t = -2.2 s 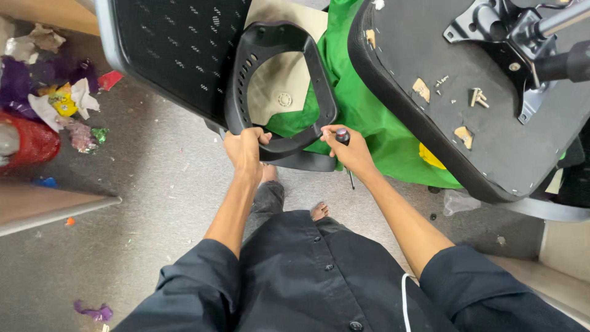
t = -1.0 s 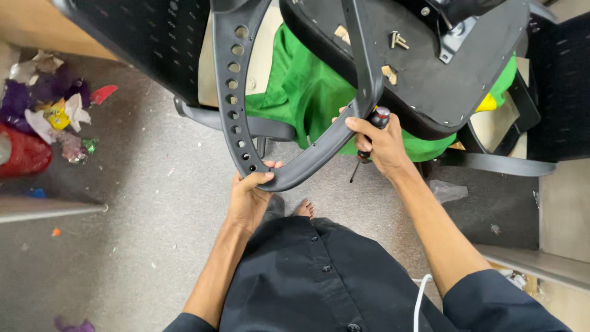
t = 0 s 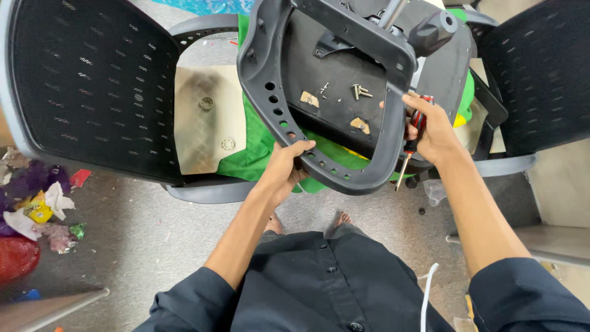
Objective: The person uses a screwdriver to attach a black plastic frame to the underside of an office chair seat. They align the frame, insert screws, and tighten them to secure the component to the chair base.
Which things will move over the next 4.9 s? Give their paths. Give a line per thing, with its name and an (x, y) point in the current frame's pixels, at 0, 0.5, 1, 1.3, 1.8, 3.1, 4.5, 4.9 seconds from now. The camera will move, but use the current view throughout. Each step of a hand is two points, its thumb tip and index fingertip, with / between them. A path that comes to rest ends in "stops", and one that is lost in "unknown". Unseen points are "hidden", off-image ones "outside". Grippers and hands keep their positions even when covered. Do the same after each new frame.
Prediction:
black plastic armrest frame with holes: (271, 94) (275, 106) (278, 109) (289, 109) (278, 110) (293, 106) (280, 111) (281, 112)
red and black screwdriver: (414, 134) (421, 123) (432, 110) (418, 113) (418, 110) (417, 104) (397, 96) (395, 96)
left hand: (310, 144)/(296, 137) (332, 149)/(310, 144) (321, 144)/(299, 147) (301, 126)/(282, 107) (323, 91)/(320, 79) (379, 99)/(383, 93) (382, 102)/(382, 106) (382, 103)/(382, 106)
right hand: (406, 98)/(394, 100) (397, 98)/(398, 98) (407, 96)/(405, 98) (393, 112)/(394, 113) (396, 112)/(395, 113) (394, 102)/(394, 98) (393, 97)/(392, 89) (392, 98)/(392, 91)

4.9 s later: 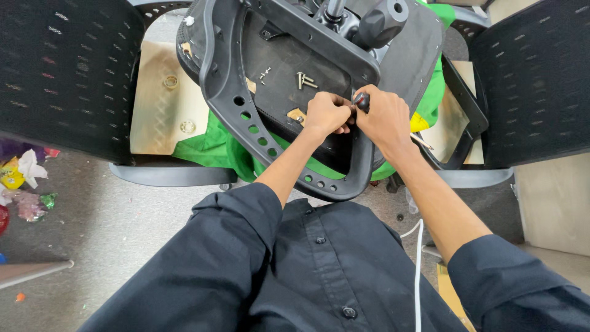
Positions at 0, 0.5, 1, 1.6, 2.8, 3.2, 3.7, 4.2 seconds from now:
left hand: (350, 108)/(352, 110) (351, 107)/(351, 110) (351, 106)/(350, 109) (345, 101)/(342, 100) (341, 89)/(340, 95) (342, 97)/(338, 95) (347, 95)/(345, 94) (343, 102)/(348, 98)

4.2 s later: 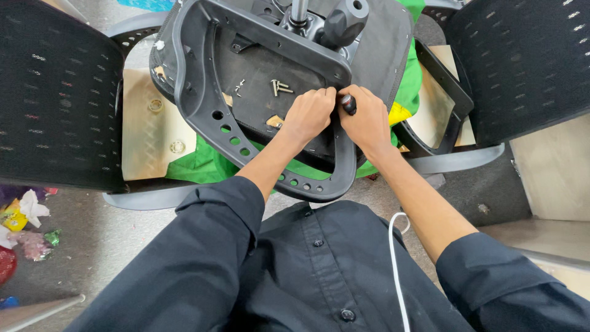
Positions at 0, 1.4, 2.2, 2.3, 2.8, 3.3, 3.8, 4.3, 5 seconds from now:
red and black screwdriver: (348, 104) (367, 109) (361, 47) (357, 50) (354, 51) (355, 50) (358, 51) (359, 48) (358, 38)
left hand: (323, 105)/(327, 100) (329, 99)/(324, 107) (330, 104)/(326, 104) (329, 103)/(325, 104) (330, 104)/(325, 103) (330, 104)/(326, 103) (327, 91)/(324, 102) (328, 91)/(325, 103) (322, 85)/(316, 101)
right hand: (341, 104)/(342, 93) (355, 113)/(360, 87) (368, 22)/(378, 7) (362, 26)/(370, 5) (360, 24)/(368, 5) (362, 22)/(371, 1) (366, 25)/(374, 9) (374, 22)/(381, 2) (367, 11)/outside

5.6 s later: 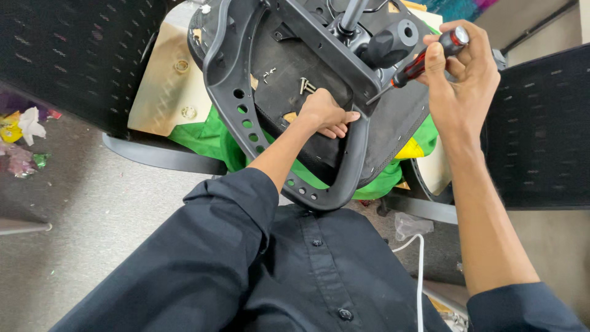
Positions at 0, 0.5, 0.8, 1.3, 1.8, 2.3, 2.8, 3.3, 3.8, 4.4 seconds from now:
black plastic armrest frame with holes: (239, 101) (241, 103) (241, 104) (242, 104) (241, 103) (240, 105) (244, 110) (243, 114) (241, 112) (236, 108)
red and black screwdriver: (412, 69) (397, 73) (393, 75) (393, 73) (386, 73) (397, 76) (403, 73) (396, 62) stops
left hand: (357, 116)/(344, 125) (355, 121)/(346, 125) (355, 122)/(346, 125) (355, 123)/(346, 126) (354, 125)/(346, 127) (356, 127)/(346, 133) (359, 129)/(349, 132) (360, 129)/(348, 139) stops
right hand: (432, 46)/(445, 30) (417, 52)/(429, 36) (410, 55)/(421, 38) (407, 50)/(419, 38) (390, 57)/(401, 38) (384, 63)/(418, 62) (404, 66)/(420, 54) (397, 51)/(419, 50) (387, 45)/(419, 52) (386, 58)/(407, 54)

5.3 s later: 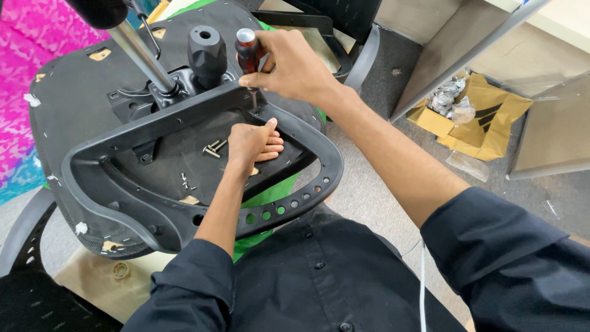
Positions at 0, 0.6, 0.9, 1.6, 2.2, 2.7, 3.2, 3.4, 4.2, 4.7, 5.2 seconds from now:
red and black screwdriver: (250, 65) (245, 64) (242, 63) (237, 63) (242, 63) (249, 63) (243, 68) (240, 71) (252, 77) (264, 75) (256, 75)
left hand: (274, 121)/(277, 136) (274, 121)/(278, 137) (273, 122)/(276, 137) (274, 124)/(277, 138) (275, 124)/(278, 139) (276, 122)/(278, 137) (276, 124)/(278, 138) (277, 124)/(278, 140) (274, 129)/(274, 147) stops
right hand: (244, 84)/(251, 56) (230, 83)/(248, 56) (238, 83)/(246, 62) (228, 86)/(244, 62) (235, 87)/(253, 69) (237, 81)/(239, 62) (235, 91)/(254, 71) (230, 94)/(247, 69) (246, 100)/(246, 70) (262, 89)/(251, 73) (251, 91)/(250, 78)

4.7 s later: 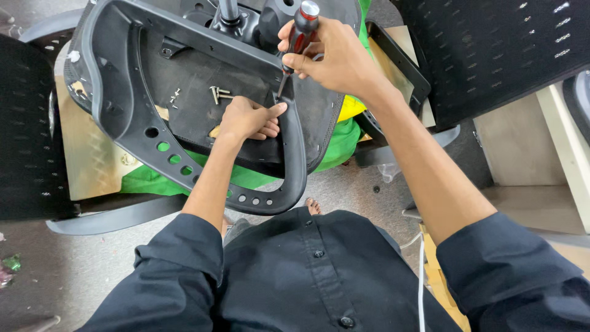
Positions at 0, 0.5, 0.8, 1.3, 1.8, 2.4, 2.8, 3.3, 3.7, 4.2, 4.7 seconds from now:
red and black screwdriver: (295, 48) (289, 43) (283, 47) (276, 48) (279, 49) (279, 51) (280, 49) (275, 45) (270, 45) (272, 51) (275, 45)
left hand: (283, 106)/(272, 121) (285, 105)/(273, 122) (285, 105)/(274, 121) (285, 105)/(275, 121) (280, 102)/(272, 113) (282, 94)/(276, 87) (276, 94)/(276, 87) (271, 93)/(274, 85) (273, 92)/(273, 85) (276, 94)/(272, 88) (278, 96)/(273, 89)
right hand: (284, 58)/(285, 38) (273, 54)/(283, 42) (274, 55)/(273, 33) (259, 64)/(277, 46) (262, 66)/(287, 49) (265, 72)/(264, 52) (265, 73)/(276, 53) (263, 67)/(261, 38) (257, 64)/(275, 53) (258, 66)/(267, 45) (258, 58)/(272, 46)

